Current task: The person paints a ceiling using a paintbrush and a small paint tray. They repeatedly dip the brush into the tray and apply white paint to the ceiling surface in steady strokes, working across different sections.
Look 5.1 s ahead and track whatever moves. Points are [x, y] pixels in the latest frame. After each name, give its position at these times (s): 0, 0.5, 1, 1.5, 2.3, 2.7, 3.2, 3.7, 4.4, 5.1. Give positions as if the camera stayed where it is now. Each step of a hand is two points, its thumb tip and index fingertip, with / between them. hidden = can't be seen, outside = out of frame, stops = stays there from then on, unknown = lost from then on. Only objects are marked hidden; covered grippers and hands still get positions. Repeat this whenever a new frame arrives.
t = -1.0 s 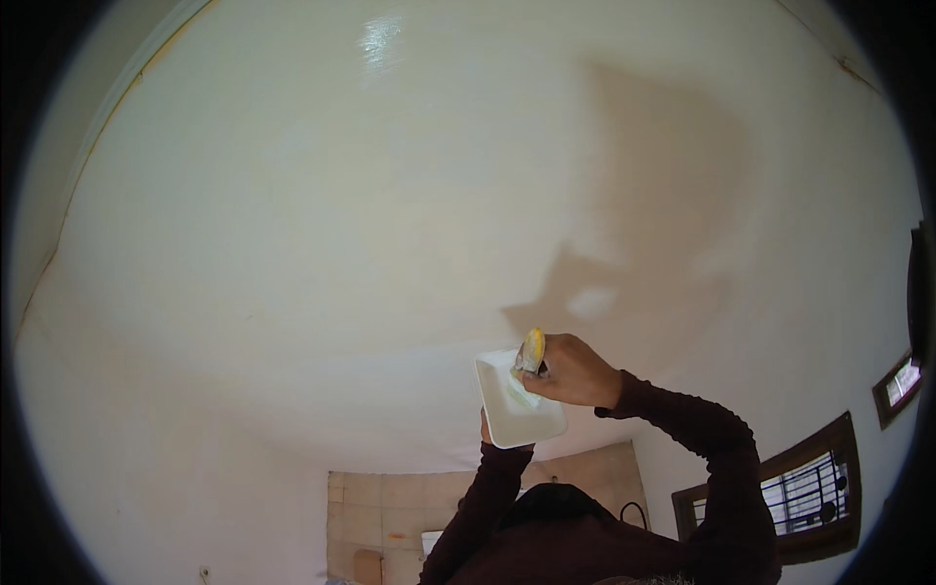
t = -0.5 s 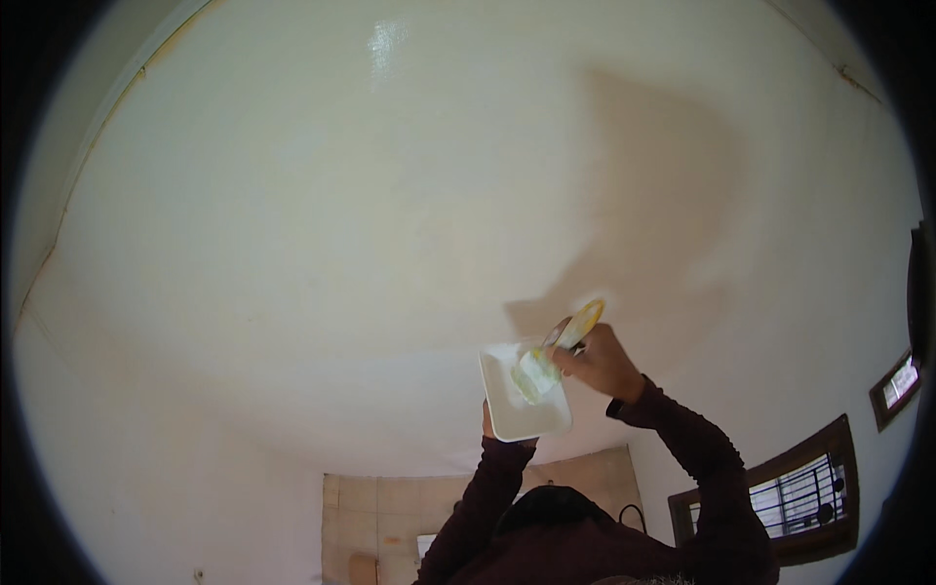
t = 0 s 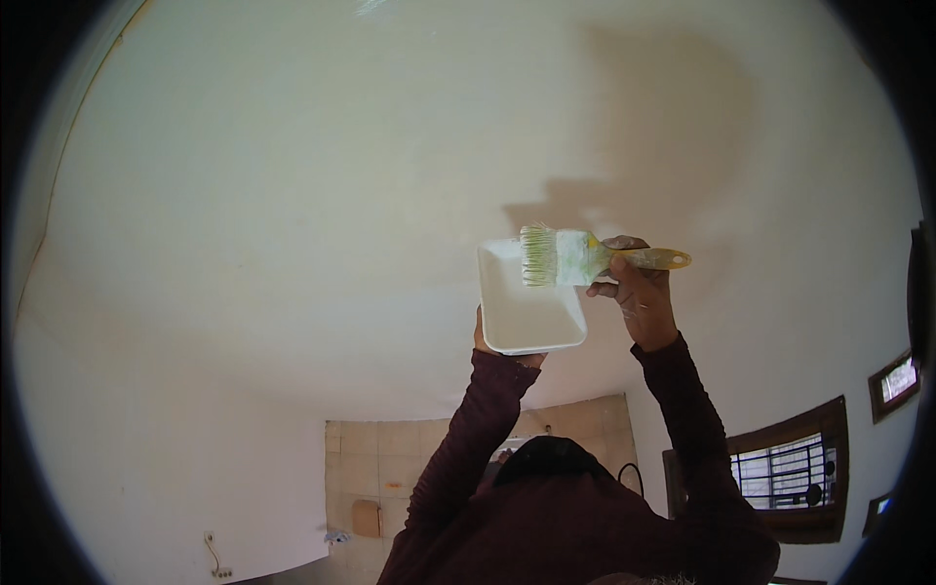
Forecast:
yellow-handled paintbrush: [600, 259] [590, 305] [701, 5] [772, 14] outside [769, 8] outside [726, 0] outside [791, 43]
small white paint tray: [531, 297] [525, 290] [519, 292] [509, 302] [510, 305] [508, 310] [512, 309] [506, 309] [512, 308] [493, 309]
left hand: [490, 286]/[520, 265] [489, 273]/[520, 254] [482, 283]/[507, 258] [497, 302]/[499, 271] [491, 298]/[496, 270] [490, 302]/[497, 276] [538, 318]/[513, 280] [489, 300]/[494, 272] [502, 305]/[499, 278] [460, 293]/[488, 270]
right hand: [618, 257]/[611, 243] [587, 317]/[593, 309] [692, 9]/outside [763, 8]/[769, 7] outside outside outside outside outside [788, 39]/[791, 38]

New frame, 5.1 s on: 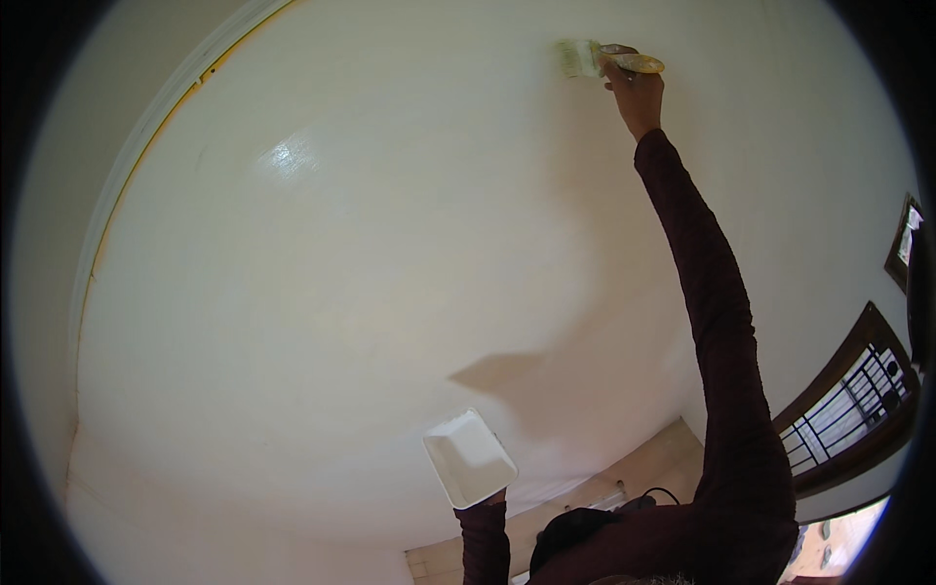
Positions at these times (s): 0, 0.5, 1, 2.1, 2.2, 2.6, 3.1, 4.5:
yellow-handled paintbrush: [607, 60] [494, 122] [606, 72] [609, 40] [631, 32] [520, 70] [436, 371] [497, 369]
small white paint tray: [469, 459] [464, 459] [461, 463] [466, 460] [467, 460] [478, 449] [489, 425] [480, 414]
left hand: [438, 459]/[456, 431] [432, 457]/[450, 431] [429, 463]/[448, 436] [436, 461]/[454, 434] [437, 463]/[454, 436] [465, 446]/[467, 425] [458, 425]/[469, 401] [458, 408]/[471, 385]
right hand: [601, 60]/[605, 53] [493, 133]/[488, 115] [601, 71]/[601, 62] [603, 39]/[606, 32] [621, 34]/[625, 26] [512, 79]/[509, 64] [441, 396]/[455, 377] [494, 358]/[497, 360]

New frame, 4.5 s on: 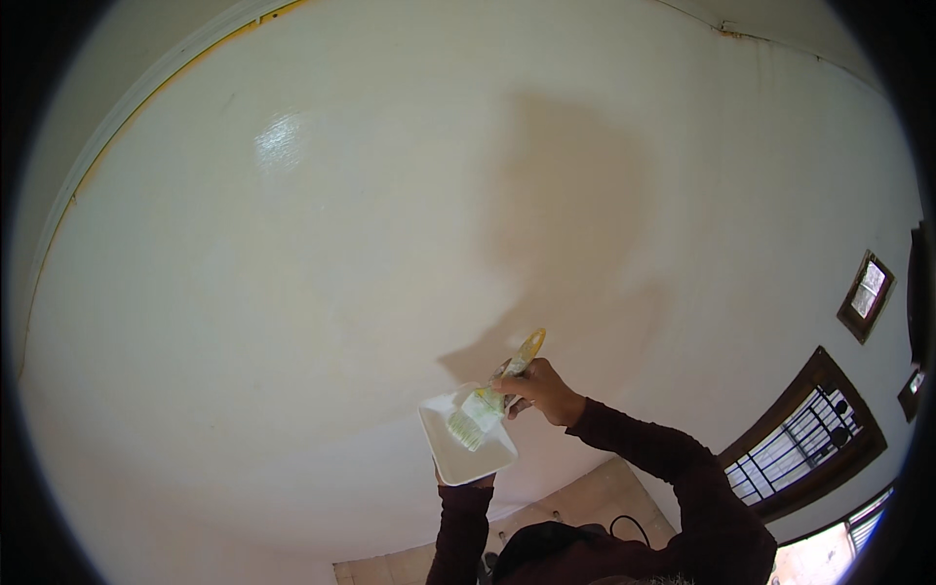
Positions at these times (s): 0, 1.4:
yellow-handled paintbrush: [496, 392] [537, 40]
right hand: [497, 381]/[494, 384] [525, 38]/[528, 35]

